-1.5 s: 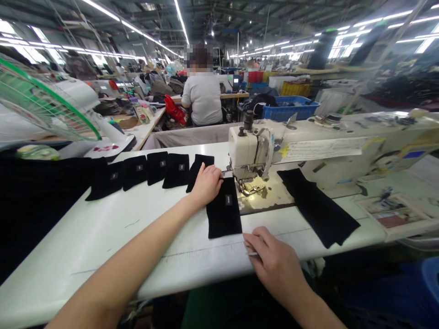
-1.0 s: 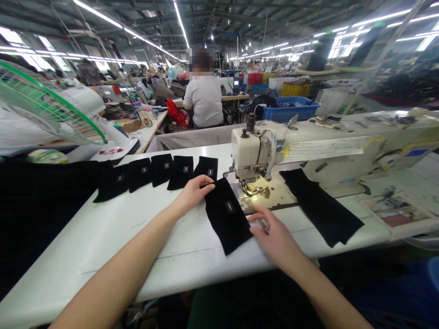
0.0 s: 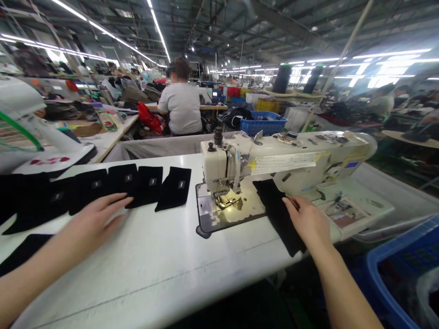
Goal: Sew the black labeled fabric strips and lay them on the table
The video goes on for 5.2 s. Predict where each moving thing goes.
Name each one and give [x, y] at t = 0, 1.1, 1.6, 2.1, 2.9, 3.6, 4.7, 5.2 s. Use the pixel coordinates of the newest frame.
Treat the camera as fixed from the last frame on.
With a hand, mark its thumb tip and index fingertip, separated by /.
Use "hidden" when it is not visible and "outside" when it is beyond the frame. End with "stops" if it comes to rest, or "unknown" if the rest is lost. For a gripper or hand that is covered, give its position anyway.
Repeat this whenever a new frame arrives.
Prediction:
black labeled fabric strip: [284, 219] [228, 256] [221, 261] [209, 258] [211, 248] [211, 245] [210, 239] [210, 236]
small metal thread snips: hidden [284, 270] [268, 280] [252, 296] [247, 296] [243, 291] [249, 302] [246, 292]
left hand: [127, 216]/[139, 205] [216, 216]/[221, 208] [216, 209]/[217, 213] [216, 211]/[213, 213] [214, 211]/[218, 209] [213, 209]/[217, 206] [218, 297]/[231, 277] [223, 302]/[231, 274]
right hand: [285, 200]/[286, 201] [258, 270]/[253, 269] [244, 281]/[241, 266] [233, 289]/[227, 283] [242, 278]/[231, 277] [245, 275]/[230, 276] [243, 282]/[231, 273] [239, 275]/[229, 272]

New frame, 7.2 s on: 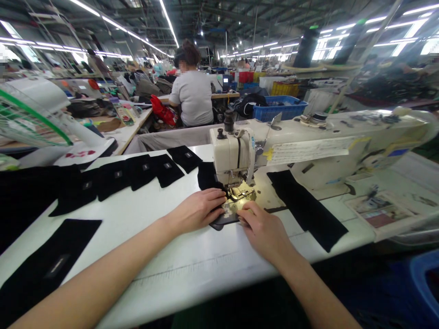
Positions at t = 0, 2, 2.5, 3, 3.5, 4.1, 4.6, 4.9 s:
black labeled fabric strip: [209, 179] [44, 276] stops
black labeled fabric strip: [313, 216] [333, 243] [244, 268] [226, 249] [224, 248] [223, 241] stops
small metal thread snips: hidden [362, 222] [315, 246] [280, 264] [272, 275] [262, 290] [257, 289] [254, 283]
right hand: [245, 219]/[238, 217] [332, 216]/[325, 215] [258, 260]/[258, 226] [260, 265]/[269, 275] [260, 282]/[243, 275] [254, 274]/[244, 272] [256, 273]/[243, 270] [259, 268]/[244, 271]

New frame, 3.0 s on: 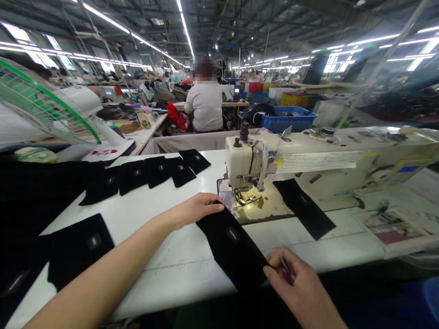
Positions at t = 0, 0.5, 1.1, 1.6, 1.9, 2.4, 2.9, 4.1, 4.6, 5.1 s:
black labeled fabric strip: [233, 249] [232, 247] [231, 240] [231, 240] [231, 238] [231, 228] [230, 220] [226, 194] [222, 185] [220, 179]
black labeled fabric strip: [304, 207] [304, 207] [304, 207] [304, 207] [304, 207] [304, 207] [304, 207] [304, 207] [299, 199] [298, 199]
small metal thread snips: [286, 267] [278, 277] [268, 289] [263, 288] [260, 282] [263, 293] [260, 277] hidden [299, 218] [308, 222]
left hand: [225, 208]/[227, 210] [233, 206]/[233, 210] [233, 205]/[237, 203] [234, 204]/[238, 202] [233, 202]/[237, 201] [246, 284]/[254, 280] [241, 272]/[253, 263] [236, 231]/[243, 227] [233, 216]/[241, 213] [233, 205]/[239, 203]
right hand: [267, 265]/[275, 276] [266, 281]/[250, 272] [260, 274]/[250, 271] [262, 273]/[250, 270] [265, 269]/[251, 270] [269, 279]/[251, 265] [265, 269]/[248, 256] [251, 226]/[242, 221] [292, 212]/[292, 209] [301, 218]/[301, 218]

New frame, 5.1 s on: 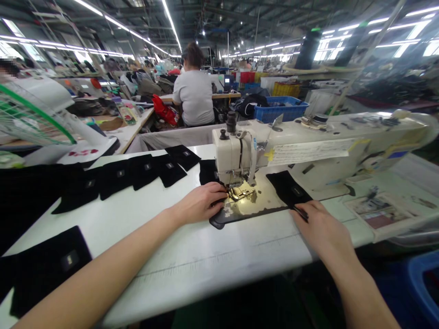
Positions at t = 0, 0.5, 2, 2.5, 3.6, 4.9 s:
black labeled fabric strip: [209, 176] [208, 175] [105, 249] stops
black labeled fabric strip: [291, 192] [291, 191] [236, 267] [225, 251] [225, 243] [224, 219]
small metal thread snips: [301, 214] hidden hidden [265, 286] [261, 291] hidden
left hand: [224, 203]/[232, 200] [224, 199]/[230, 197] [230, 217]/[226, 215] [228, 201]/[226, 200] [228, 200]/[229, 201] [236, 268]/[244, 256]
right hand: [294, 211]/[295, 210] [304, 211]/[301, 210] [257, 254]/[253, 237] [248, 277]/[243, 273] [257, 272]/[244, 272] [258, 259]/[241, 250]

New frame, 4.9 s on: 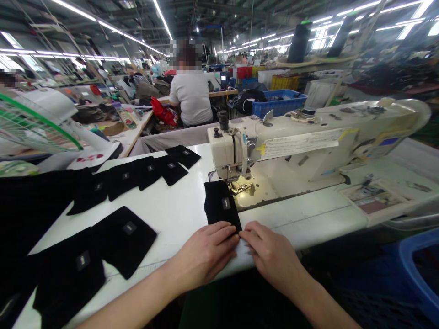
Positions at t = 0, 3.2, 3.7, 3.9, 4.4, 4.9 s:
black labeled fabric strip: [222, 210] [203, 191] [160, 206] [166, 203] [161, 209] [161, 209]
black labeled fabric strip: hidden hidden hidden hidden [278, 218] [252, 226]
small metal thread snips: hidden hidden hidden hidden [334, 221] [318, 219]
left hand: [235, 252]/[242, 243] [204, 217]/[216, 210] [149, 238]/[158, 230] [169, 233]/[179, 225] [271, 226]/[269, 229] [228, 226]/[237, 228]

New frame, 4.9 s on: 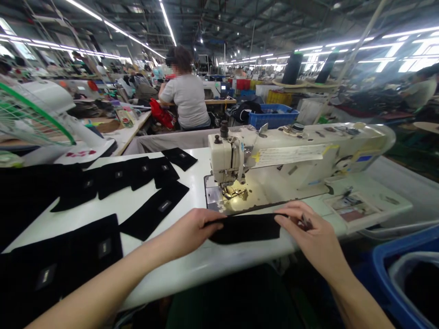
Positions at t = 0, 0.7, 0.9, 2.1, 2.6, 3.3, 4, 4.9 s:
black labeled fabric strip: [246, 228] [217, 244] [219, 248] [218, 233] [218, 231] [217, 230] [216, 219] [213, 197]
small metal thread snips: [304, 222] hidden hidden [251, 279] [247, 277] [245, 273] [246, 274] hidden
left hand: [223, 227]/[230, 230] [209, 205]/[209, 202] [214, 205]/[214, 206] [221, 200]/[223, 200] [221, 199]/[225, 197] [219, 199]/[224, 196] [224, 261]/[233, 252] [222, 230]/[228, 225]
right hand: [278, 217]/[275, 219] [241, 258]/[248, 256] [238, 255]/[245, 254] [250, 262]/[235, 255] [246, 261]/[233, 255] [247, 259]/[232, 254] [248, 260]/[232, 252] [237, 229]/[228, 224]

